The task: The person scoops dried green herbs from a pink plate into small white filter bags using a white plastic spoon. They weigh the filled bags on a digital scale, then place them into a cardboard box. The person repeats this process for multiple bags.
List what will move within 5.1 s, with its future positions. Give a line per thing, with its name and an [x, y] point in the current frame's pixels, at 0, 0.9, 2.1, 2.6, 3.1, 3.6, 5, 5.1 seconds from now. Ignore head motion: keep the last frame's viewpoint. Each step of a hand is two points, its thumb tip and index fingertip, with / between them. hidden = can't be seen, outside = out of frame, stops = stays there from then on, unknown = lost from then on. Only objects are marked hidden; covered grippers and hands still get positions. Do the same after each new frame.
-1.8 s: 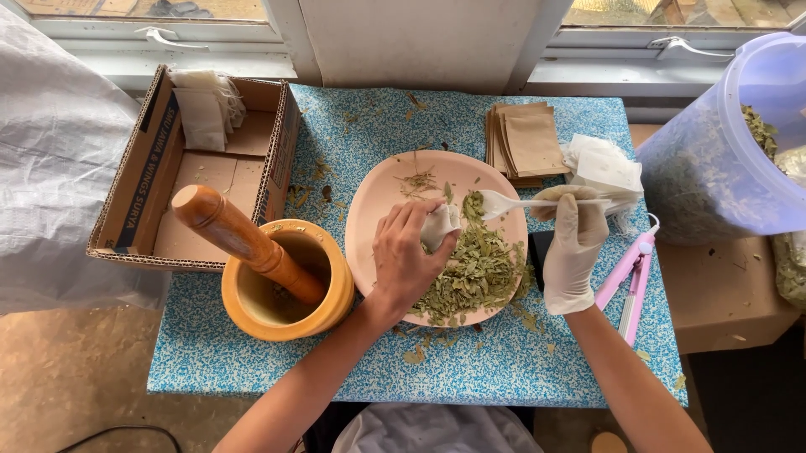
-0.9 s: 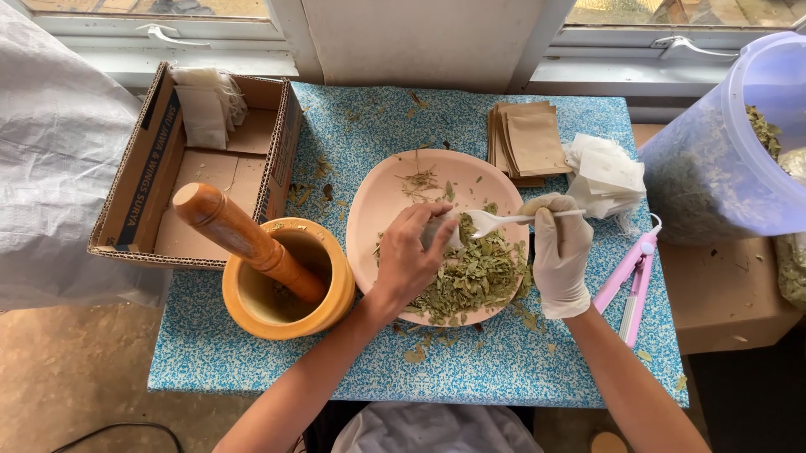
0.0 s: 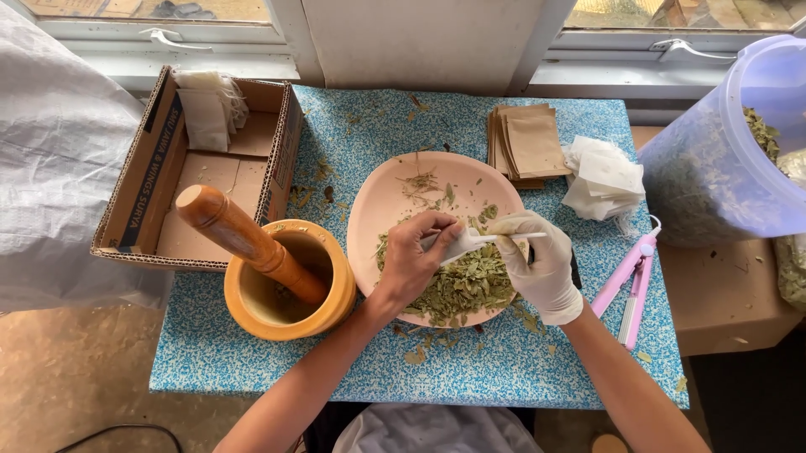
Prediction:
white plastic spoon: [499, 238] [516, 229] [492, 234] [499, 232] [509, 233] [503, 237] hidden hidden
small white filter bag: [456, 244] [466, 247] [454, 227] [463, 228] [462, 226] [452, 234] [465, 237] [465, 234]
left hand: [458, 227]/[459, 229] [455, 229]/[457, 229] [431, 207]/[442, 205] [442, 215]/[452, 212] [440, 218]/[449, 213] [451, 225]/[454, 229] [450, 222]/[471, 208] [458, 228]/[464, 201]
right hand: [498, 230]/[492, 230] [524, 218]/[529, 217] [477, 229]/[476, 223] [483, 223]/[485, 222] [482, 225]/[484, 221] [478, 229]/[477, 223] [468, 238]/[473, 222] [474, 237]/[480, 224]

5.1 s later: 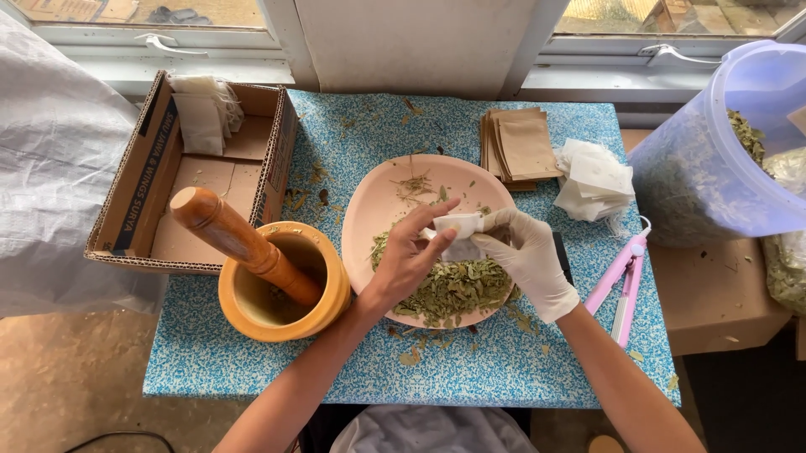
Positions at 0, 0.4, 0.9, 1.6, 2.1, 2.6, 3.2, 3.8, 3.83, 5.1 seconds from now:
small white filter bag: [458, 235] [465, 234] [488, 242] [563, 230] [561, 230] [574, 246] [567, 243] stops
left hand: [451, 229]/[457, 203] [463, 239]/[458, 239] [483, 243]/[480, 247] [554, 226]/[549, 230] [555, 225]/[548, 230] [566, 240]/[561, 240] [549, 233]/[559, 223] [547, 234]/[556, 225] stops
right hand: [467, 238]/[473, 225] [475, 232]/[477, 221] [593, 253]/[570, 240] [581, 280]/[572, 269] [534, 280]/[585, 249] [586, 237]/[597, 219] [596, 236]/[602, 226] [596, 241]/[600, 231] stops

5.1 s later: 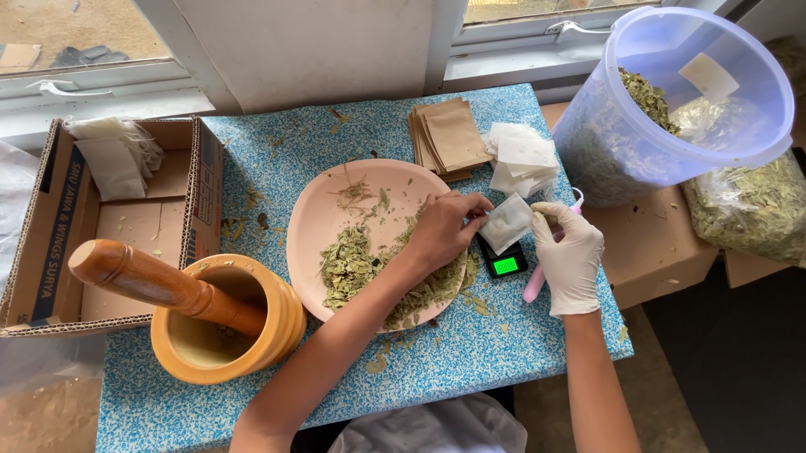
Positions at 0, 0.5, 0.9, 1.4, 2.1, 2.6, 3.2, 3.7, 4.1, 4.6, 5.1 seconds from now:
small white filter bag: [506, 223] [505, 226] [505, 226] [505, 226] [505, 226] [505, 226] [514, 221] [515, 230] [513, 222] [508, 205] [504, 214]
left hand: [485, 217]/[490, 211] [487, 216]/[489, 211] [487, 216]/[488, 211] [487, 214]/[488, 211] [488, 214]/[488, 208] [488, 211]/[488, 201] [501, 219]/[503, 213] [502, 214]/[499, 210] [501, 217]/[501, 221] [494, 199]/[490, 207] [494, 205]/[488, 215]
right hand: [535, 217]/[535, 208] [535, 213]/[536, 212] [537, 211]/[539, 211] [539, 211]/[541, 208] [537, 212]/[539, 207] [533, 214]/[534, 196] [530, 222]/[545, 195] [534, 214]/[545, 188] [537, 213]/[548, 189] [528, 217]/[530, 205] [516, 257]/[521, 243]

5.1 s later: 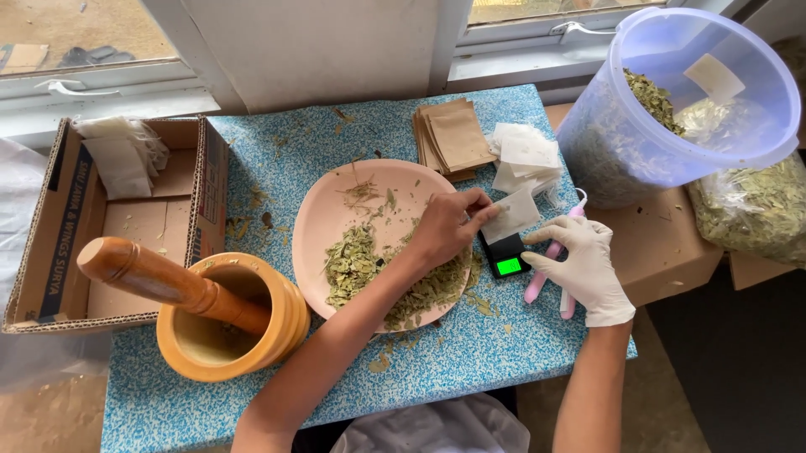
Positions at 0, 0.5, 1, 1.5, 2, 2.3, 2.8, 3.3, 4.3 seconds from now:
right hand: [520, 258]/[525, 244] [520, 267]/[525, 246] [518, 266]/[525, 243] [518, 266]/[524, 244] [519, 261]/[524, 244] [520, 260]/[524, 245] [521, 260]/[525, 245] [521, 260]/[525, 245] [534, 222]/[535, 224]

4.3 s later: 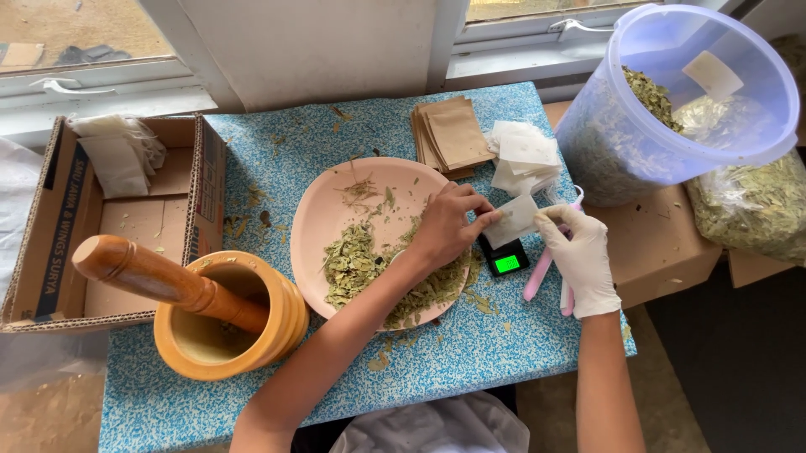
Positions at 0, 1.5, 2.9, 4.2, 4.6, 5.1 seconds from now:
small white filter bag: [510, 220] [505, 223] [514, 162] [104, 177] [110, 172] [126, 180]
left hand: [497, 213]/[492, 218] [475, 207]/[481, 204] [508, 156]/[498, 159] [90, 182]/[97, 176] [96, 165]/[100, 167] [103, 181]/[99, 171]
right hand: [533, 219]/[534, 221] [543, 212]/[551, 207] [534, 155]/[537, 146] [83, 159]/[78, 148] [111, 159]/[101, 156] [125, 162]/[117, 159]

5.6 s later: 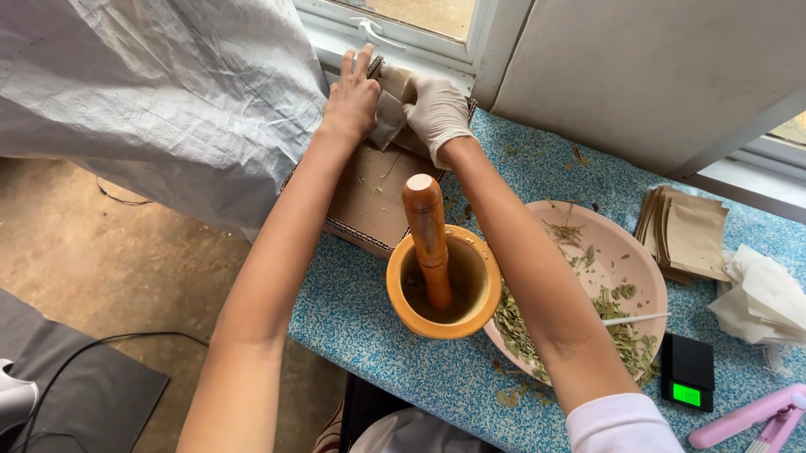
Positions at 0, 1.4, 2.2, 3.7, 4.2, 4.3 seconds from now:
small white filter bag: [388, 120] [386, 115] [390, 109] [396, 103] [446, 117] [446, 117]
left hand: [367, 111]/[369, 110] [380, 145]/[380, 141] [374, 138]/[370, 136] [382, 114]/[382, 120] [437, 72]/[418, 84] [478, 174]/[466, 201]
right hand: [406, 109]/[405, 103] [406, 106]/[400, 97] [421, 97]/[410, 96] [440, 101]/[417, 107] [566, 161]/[538, 146] [602, 201]/[569, 180]

